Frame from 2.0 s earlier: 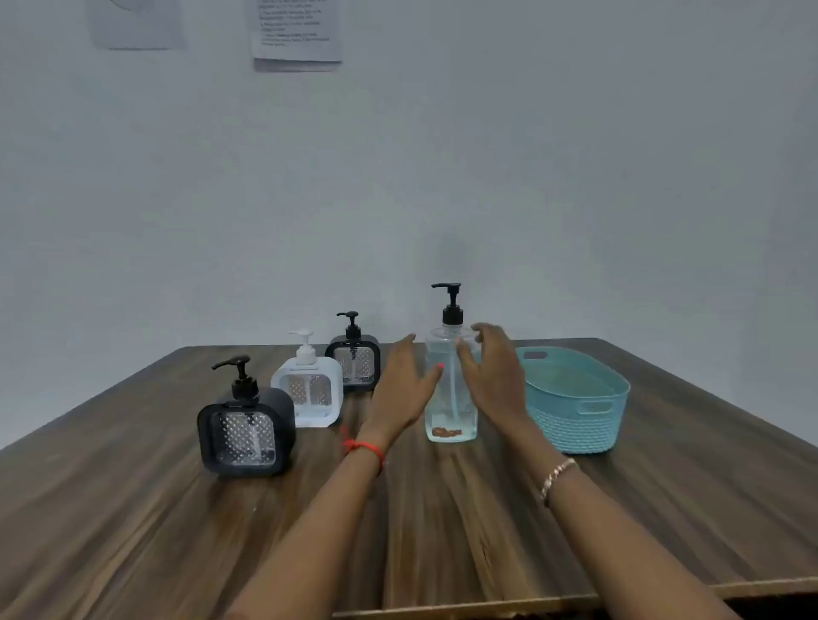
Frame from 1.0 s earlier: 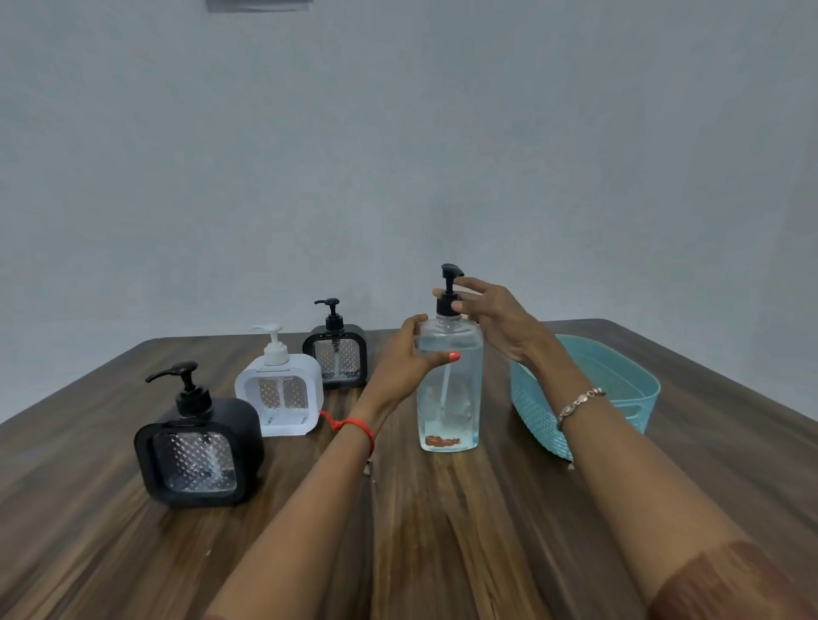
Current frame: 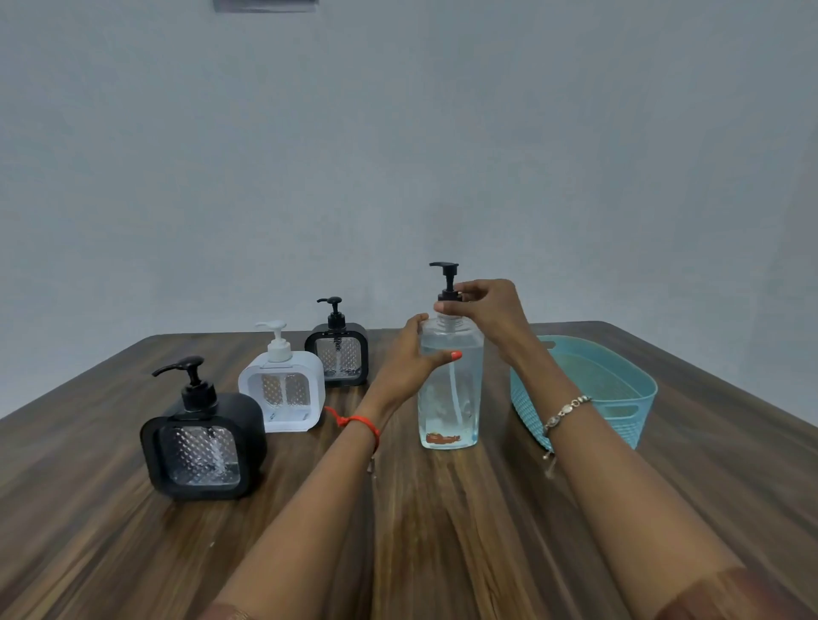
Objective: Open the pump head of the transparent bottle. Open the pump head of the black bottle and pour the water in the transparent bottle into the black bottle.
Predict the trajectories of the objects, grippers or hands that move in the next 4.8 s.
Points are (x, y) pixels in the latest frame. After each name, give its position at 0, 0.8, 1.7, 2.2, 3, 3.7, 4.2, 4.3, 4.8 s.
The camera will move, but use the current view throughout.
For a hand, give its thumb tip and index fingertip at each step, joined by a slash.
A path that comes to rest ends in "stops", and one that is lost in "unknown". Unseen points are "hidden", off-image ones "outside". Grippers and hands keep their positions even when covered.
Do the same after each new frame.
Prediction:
tall transparent bottle: (450, 384) (450, 383) (451, 385) (451, 384) (452, 386) (430, 403) stops
black pump head with long tube: (450, 293) (465, 258) (526, 168) (606, 245) (513, 453) stops
black square bottle: (204, 447) (204, 447) (204, 447) (204, 447) (204, 447) (204, 447) (197, 459) (200, 459) (249, 427)
black pump head with short tube: (198, 390) (198, 390) (198, 390) (198, 390) (198, 390) (197, 387) (196, 386) (198, 385) (242, 346)
left hand: (461, 349)/(434, 314) (460, 348)/(435, 314) (459, 348)/(436, 315) (461, 351)/(446, 323) (448, 388)/(439, 366) (237, 388)/(236, 375) (163, 431)/(148, 413) (172, 435)/(148, 411) (244, 411)/(241, 389)
right hand: (436, 306)/(449, 288) (451, 263)/(453, 262) (505, 169)/(509, 197) (575, 254)/(594, 230) (533, 459)/(493, 425) (279, 390)/(272, 373) (163, 408)/(201, 399) (172, 404)/(202, 397) (225, 362)/(243, 375)

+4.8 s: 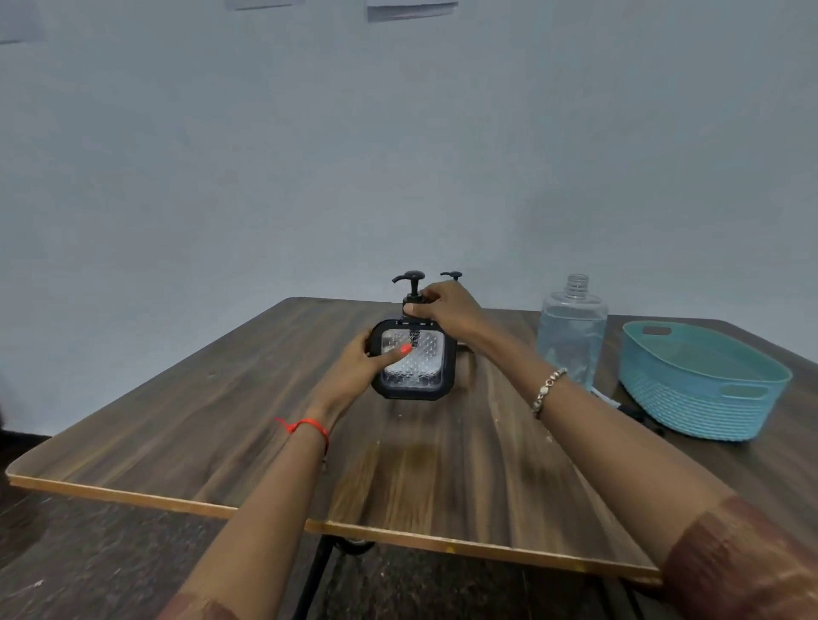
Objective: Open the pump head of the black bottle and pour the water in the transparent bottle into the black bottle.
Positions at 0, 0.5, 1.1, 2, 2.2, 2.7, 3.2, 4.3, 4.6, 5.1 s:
tall transparent bottle: (571, 337) (571, 337) (571, 337) (571, 337) (571, 337) (571, 337) (571, 337) (586, 348) (586, 334) (571, 311)
black square bottle: (413, 359) (477, 367) (484, 376) (472, 377) (458, 374) (439, 361) (457, 357) (487, 334) (488, 329) (482, 324)
black pump head with short tube: (414, 297) (485, 306) (493, 312) (506, 287) (525, 270) (502, 435) (491, 436) stops
left hand: (410, 347)/(401, 332) (469, 359)/(459, 338) (473, 367)/(473, 347) (466, 371)/(454, 346) (454, 369)/(441, 350) (438, 352)/(422, 344) (455, 348)/(438, 339) (498, 327)/(463, 316) (503, 326)/(465, 313) (502, 325)/(461, 319)
right hand: (403, 307)/(415, 318) (461, 316)/(483, 325) (490, 326)/(484, 310) (495, 290)/(498, 283) (512, 273)/(520, 263) (511, 430)/(488, 420) (558, 393)/(529, 367) (553, 336)/(580, 313) (550, 333)/(576, 292) (552, 328)/(561, 276)

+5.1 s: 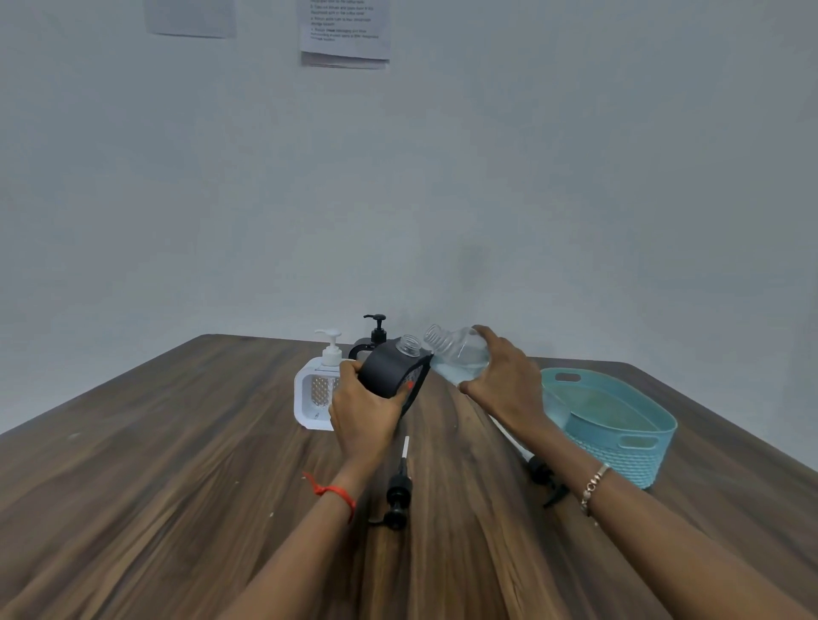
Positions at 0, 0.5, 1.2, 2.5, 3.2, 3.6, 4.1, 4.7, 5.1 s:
tall transparent bottle: (473, 367) (475, 368) (481, 371) (489, 373) (487, 373) (485, 374) stops
black square bottle: (392, 376) (399, 384) (408, 392) (409, 398) (407, 399) (406, 402) stops
left hand: (412, 377)/(370, 371) (422, 385)/(378, 381) (431, 395)/(387, 386) (432, 401)/(387, 389) (429, 403)/(385, 392) (427, 406)/(383, 394) (425, 408)/(381, 394) stops
right hand: (462, 380)/(472, 327) (478, 382)/(474, 330) (495, 380)/(478, 328) (500, 380)/(480, 328) (498, 379)/(478, 328) (492, 381)/(475, 329) stops

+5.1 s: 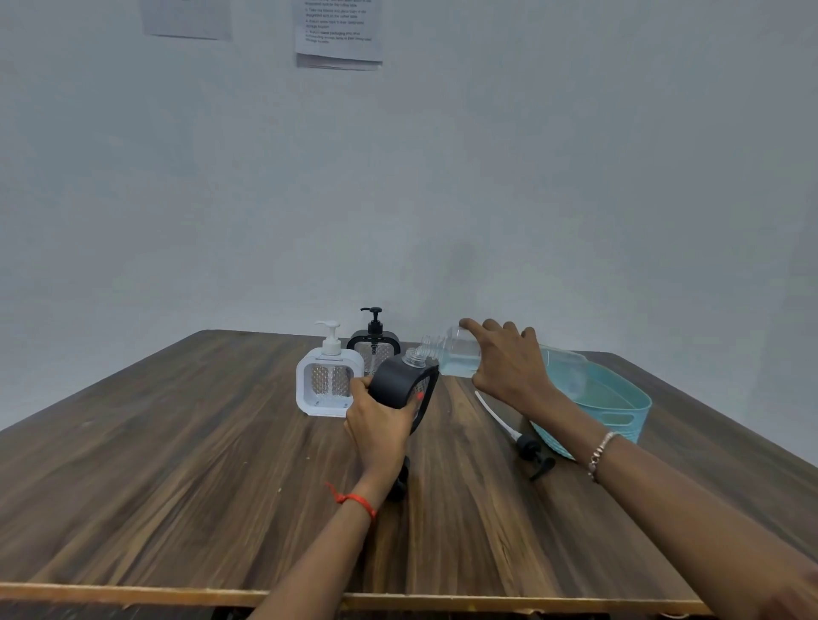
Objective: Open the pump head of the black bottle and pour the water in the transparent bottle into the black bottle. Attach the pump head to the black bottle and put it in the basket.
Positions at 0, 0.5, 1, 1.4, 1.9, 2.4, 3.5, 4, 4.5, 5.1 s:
tall transparent bottle: (470, 354) (469, 356) (470, 357) (488, 389) (476, 392) (483, 393) stops
black square bottle: (401, 387) (400, 389) (401, 389) (396, 395) (386, 392) (380, 388) (395, 388) (407, 377) (416, 372) (425, 372)
black pump head with short tube: (401, 479) (401, 479) (401, 479) (401, 479) (401, 479) (401, 479) (446, 235) (416, 303) (420, 308) (433, 305)
left hand: (421, 392)/(379, 383) (419, 394)/(378, 384) (419, 389)/(377, 380) (409, 385)/(370, 377) (388, 382)/(365, 368) (373, 379)/(358, 364) (388, 377)/(374, 355) (398, 363)/(387, 340) (405, 359)/(396, 340) (411, 355)/(405, 336)
right hand: (481, 364)/(462, 319) (480, 364)/(460, 319) (476, 366)/(464, 318) (457, 377)/(473, 338) (467, 382)/(472, 352) (454, 406)/(445, 391) (443, 235)/(441, 225) (406, 310)/(406, 298) (437, 301)/(436, 304) (422, 317)/(421, 311)

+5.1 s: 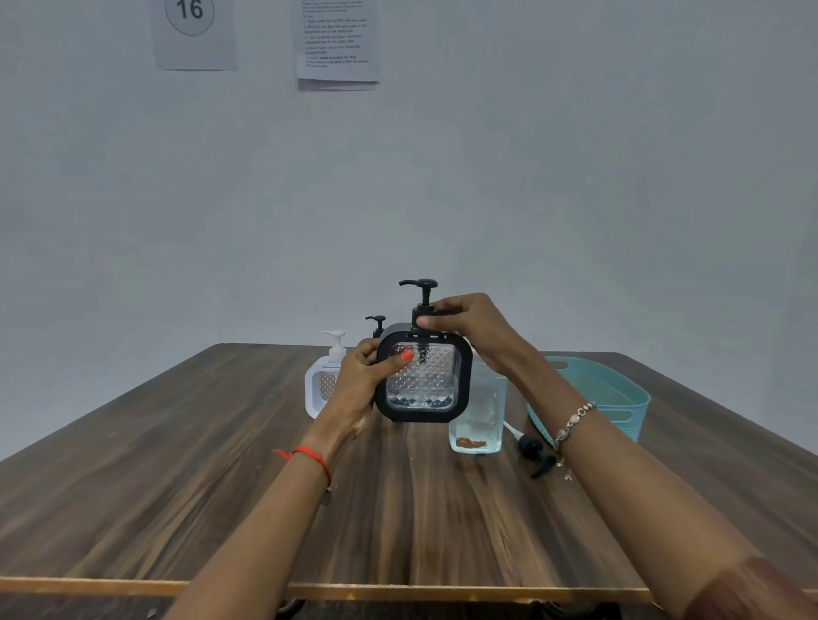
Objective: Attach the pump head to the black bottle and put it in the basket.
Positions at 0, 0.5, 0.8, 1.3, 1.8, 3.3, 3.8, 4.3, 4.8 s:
black square bottle: (423, 375) (426, 376) (428, 380) (427, 383) (430, 390) (604, 367) (599, 391) stops
black pump head with short tube: (424, 311) (429, 313) (433, 316) (430, 318) (434, 324) (609, 321) (600, 362) (597, 372) (599, 373)
left hand: (409, 359)/(403, 341) (417, 361)/(404, 344) (427, 366)/(410, 348) (415, 367)/(407, 349) (427, 376)/(415, 354) (590, 358)/(589, 335) (582, 382)/(569, 373) (613, 400)/(583, 377) (608, 406)/(567, 375)
right hand: (417, 322)/(417, 316) (414, 327)/(415, 313) (410, 322)/(420, 327) (418, 332)/(411, 316) (411, 329)/(421, 336) (628, 366)/(625, 332) (621, 397)/(613, 383) (618, 400)/(611, 379) (619, 390)/(612, 383)

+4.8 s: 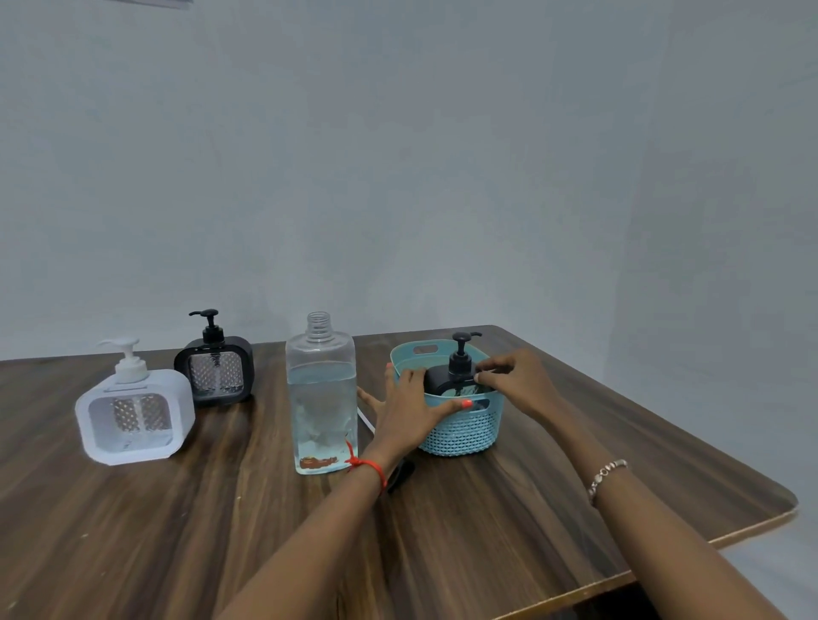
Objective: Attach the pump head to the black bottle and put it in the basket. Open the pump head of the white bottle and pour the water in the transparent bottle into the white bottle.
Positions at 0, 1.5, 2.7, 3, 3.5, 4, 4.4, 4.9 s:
white square bottle: (135, 417) (149, 415) (191, 427) (201, 419) (195, 416) (192, 427) (185, 434) (140, 446)
white pump head: (130, 366) (130, 364) (173, 353) (183, 346) (167, 343) (162, 354) (180, 312) (221, 426)
left hand: (467, 395)/(429, 363) (124, 409)/(114, 389) (130, 428)/(150, 395) (151, 418)/(148, 392) (143, 417)/(138, 393) (136, 429)/(133, 403) (131, 439)/(125, 409) (101, 438)/(77, 428)
right hand: (479, 375)/(473, 367) (142, 403)/(149, 392) (166, 381)/(147, 348) (130, 373)/(176, 361) (138, 365)/(160, 349) (126, 373)/(147, 369) (143, 316)/(167, 332) (198, 441)/(198, 411)

